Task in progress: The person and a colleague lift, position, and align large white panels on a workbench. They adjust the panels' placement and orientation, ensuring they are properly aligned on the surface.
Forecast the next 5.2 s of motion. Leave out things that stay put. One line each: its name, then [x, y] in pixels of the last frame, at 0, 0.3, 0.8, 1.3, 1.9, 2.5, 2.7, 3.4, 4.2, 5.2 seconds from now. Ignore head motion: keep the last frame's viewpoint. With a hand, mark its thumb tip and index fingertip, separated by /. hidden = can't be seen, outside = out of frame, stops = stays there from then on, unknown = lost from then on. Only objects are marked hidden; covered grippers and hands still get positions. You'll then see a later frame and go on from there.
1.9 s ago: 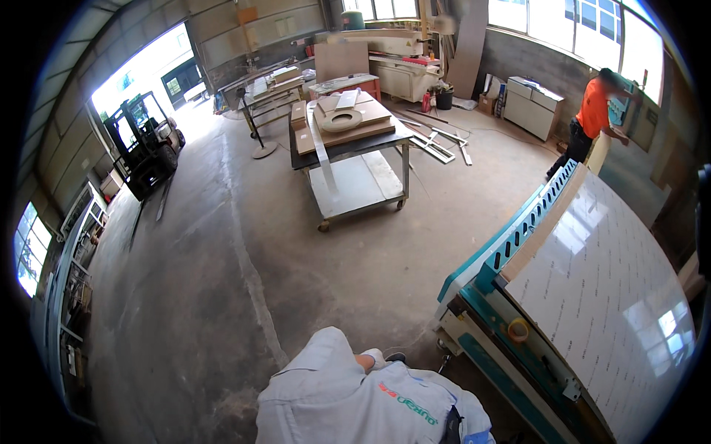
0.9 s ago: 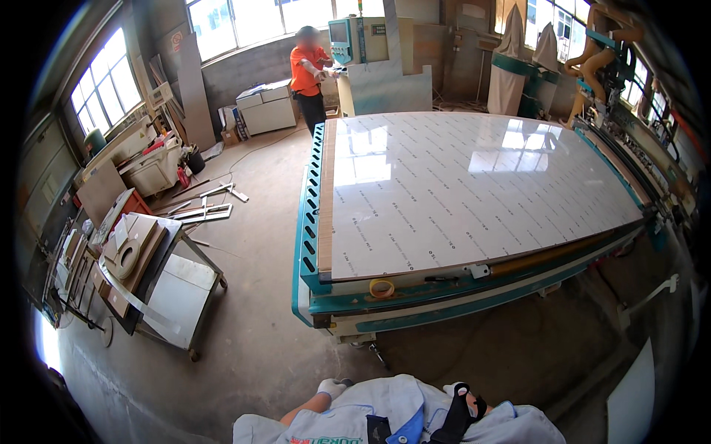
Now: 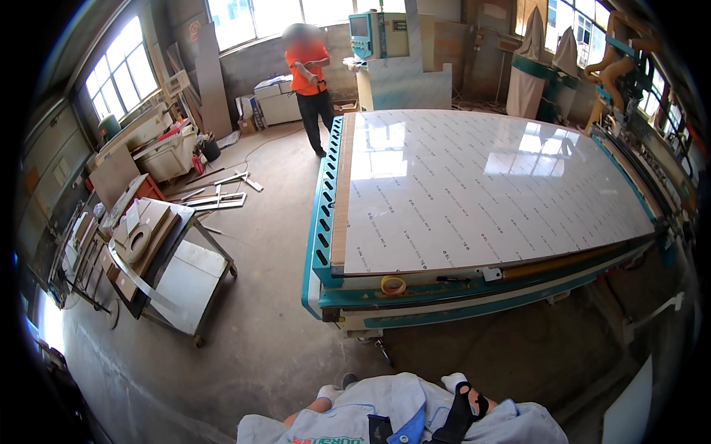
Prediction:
large glossy white panel with printed protective film: [480, 181] [480, 181] [480, 181] [445, 189] [462, 189] [465, 190] [475, 188] [474, 188] [502, 194] [475, 164]
left hand: [348, 391]/[341, 392] [346, 384]/[340, 385] [351, 287]/[355, 293] [352, 273]/[359, 282] [354, 273]/[357, 285] [353, 274]/[354, 286] [353, 273]/[353, 286] [352, 273]/[352, 285] [345, 266]/[356, 269] [503, 283]/[502, 293]
right hand: [441, 378]/[445, 382] [440, 379]/[445, 380] [444, 393]/[448, 398] [411, 382]/[414, 388] [417, 291]/[435, 271] [403, 291]/[422, 267] [400, 291]/[420, 267] [389, 296]/[402, 273] [421, 358]/[427, 355] [471, 435]/[472, 438]

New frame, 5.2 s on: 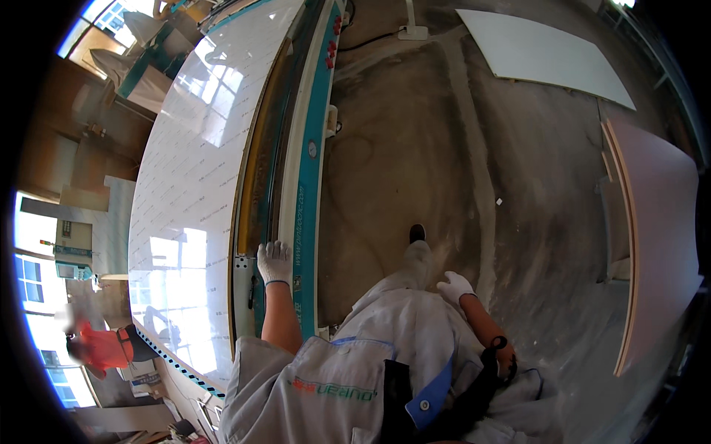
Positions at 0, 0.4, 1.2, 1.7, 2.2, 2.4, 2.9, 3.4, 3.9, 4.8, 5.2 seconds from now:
large glossy white panel with printed protective film: [191, 178] [191, 178] [191, 178] [232, 65] [244, 50] [244, 50] [245, 39] [233, 50] [231, 46] stops
left hand: [260, 243]/[271, 246] [290, 171]/[300, 166] [315, 42]/[295, 51] [306, 45]/[289, 59] [298, 51]/[285, 67] [297, 53]/[285, 69] [276, 39]/[270, 43] [252, 42]/[242, 47] [210, 62]/[205, 70] [201, 70]/[199, 75] [200, 71]/[200, 77]
right hand: [440, 284]/[448, 274] [487, 226]/[489, 229] [513, 83]/[515, 86] [432, 39]/[435, 39] [391, 20]/[393, 21] [381, 14]/[381, 16] outside [306, 1]/outside stops

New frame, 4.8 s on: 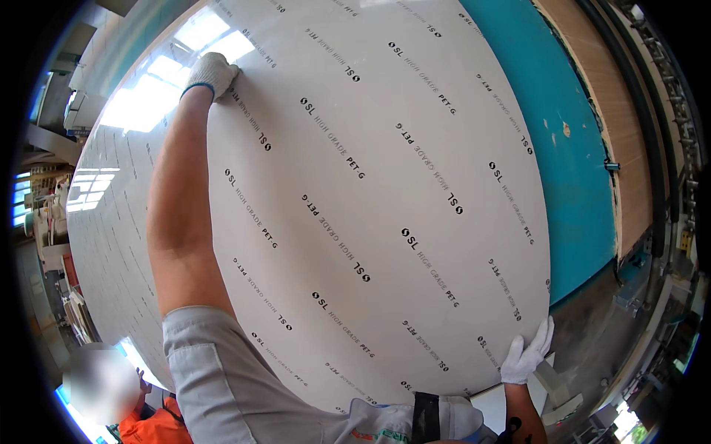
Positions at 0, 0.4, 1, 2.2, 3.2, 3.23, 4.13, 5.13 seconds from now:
large glossy white panel with printed protective film: [272, 189] [275, 187] [275, 186] [263, 200] [265, 277] [270, 292] [272, 312] [294, 315]
left hand: [234, 67]/[223, 76] [226, 73]/[221, 82] [234, 70]/[228, 69] [202, 86]/[195, 84] [361, 241]/[348, 225] [379, 270]/[365, 256] [306, 402]/[301, 380] [310, 401]/[311, 372]
right hand: [520, 339]/[547, 319] [518, 337]/[545, 317] [518, 337]/[546, 317] [515, 334]/[544, 314] [494, 325]/[529, 298] [492, 324]/[527, 296] [506, 303]/[531, 266] [525, 283]/[549, 252]

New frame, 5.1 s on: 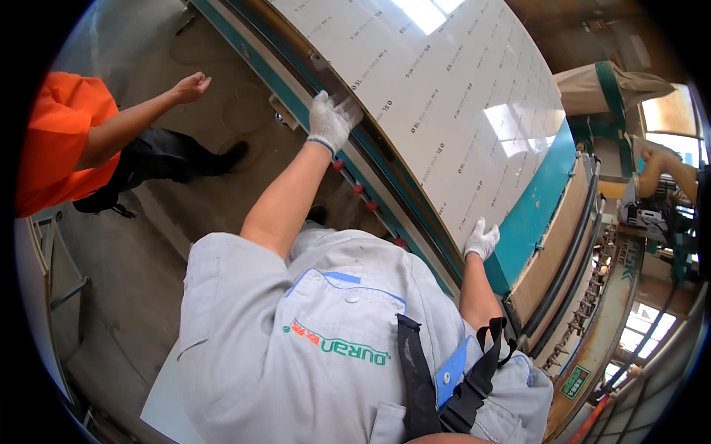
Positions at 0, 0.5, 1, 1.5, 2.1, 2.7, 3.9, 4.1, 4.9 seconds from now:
large glossy white panel with printed protective film: [450, 72] [420, 54] [413, 29] [413, 21] [428, 16] [432, 19] [437, 19] [429, 19] [448, 35]
left hand: [325, 90]/[341, 92] [344, 81]/[332, 68] [334, 53]/[330, 44] [389, 125]/[385, 97] [373, 150]/[373, 110] [366, 152]/[369, 113] [363, 154]/[368, 113] unknown
right hand: [481, 219]/[496, 225] [482, 222]/[496, 232] [480, 226]/[492, 238] [475, 229]/[485, 239] [472, 229]/[478, 236] [471, 228]/[478, 236] [472, 229]/[477, 236] [472, 229]/[477, 236] [462, 230]/[458, 232]

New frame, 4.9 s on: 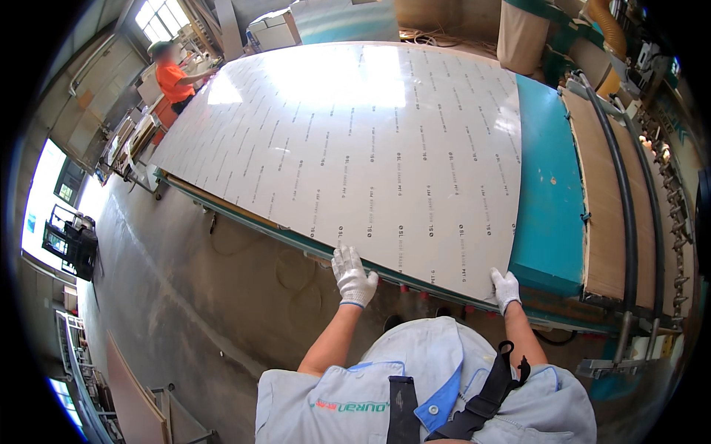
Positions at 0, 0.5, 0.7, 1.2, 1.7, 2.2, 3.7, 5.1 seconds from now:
large glossy white panel with printed protective film: [350, 139] [366, 134] [375, 135] [384, 129] [390, 128] [393, 129] [339, 136] [335, 135]
left hand: [373, 272]/[349, 248] [397, 281]/[380, 256] [405, 283]/[390, 258] [403, 283]/[389, 259] [401, 284]/[385, 260] [402, 283]/[386, 259] [353, 246]/[327, 217] [355, 255]/[330, 219]
right hand: [493, 271]/[495, 273] [486, 273]/[487, 287] [488, 274]/[490, 290] [486, 273]/[485, 291] [483, 275]/[482, 290] [484, 275]/[483, 288] [467, 272]/[481, 260] [470, 270]/[482, 261]

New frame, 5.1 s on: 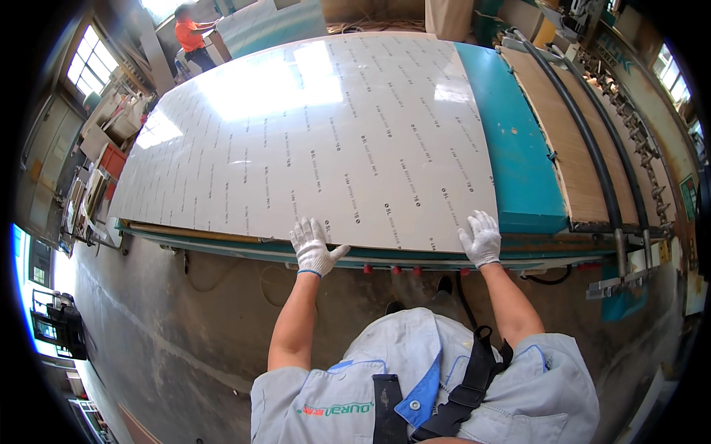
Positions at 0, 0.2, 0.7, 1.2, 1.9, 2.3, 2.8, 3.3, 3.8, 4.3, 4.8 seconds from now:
large glossy white panel with printed protective film: [298, 131] [298, 130] [301, 130] [299, 131] [299, 129] [321, 132] [317, 142] [316, 147] [294, 156] [273, 153] [272, 142]
right hand: [463, 231]/[472, 219] [462, 231]/[472, 219] [462, 231]/[471, 219] [461, 231]/[470, 219] [462, 232]/[471, 219] [461, 230]/[471, 219] [462, 230]/[471, 218] [462, 229]/[470, 218] [465, 229]/[475, 212] [464, 219]/[480, 202] [463, 220]/[478, 205]

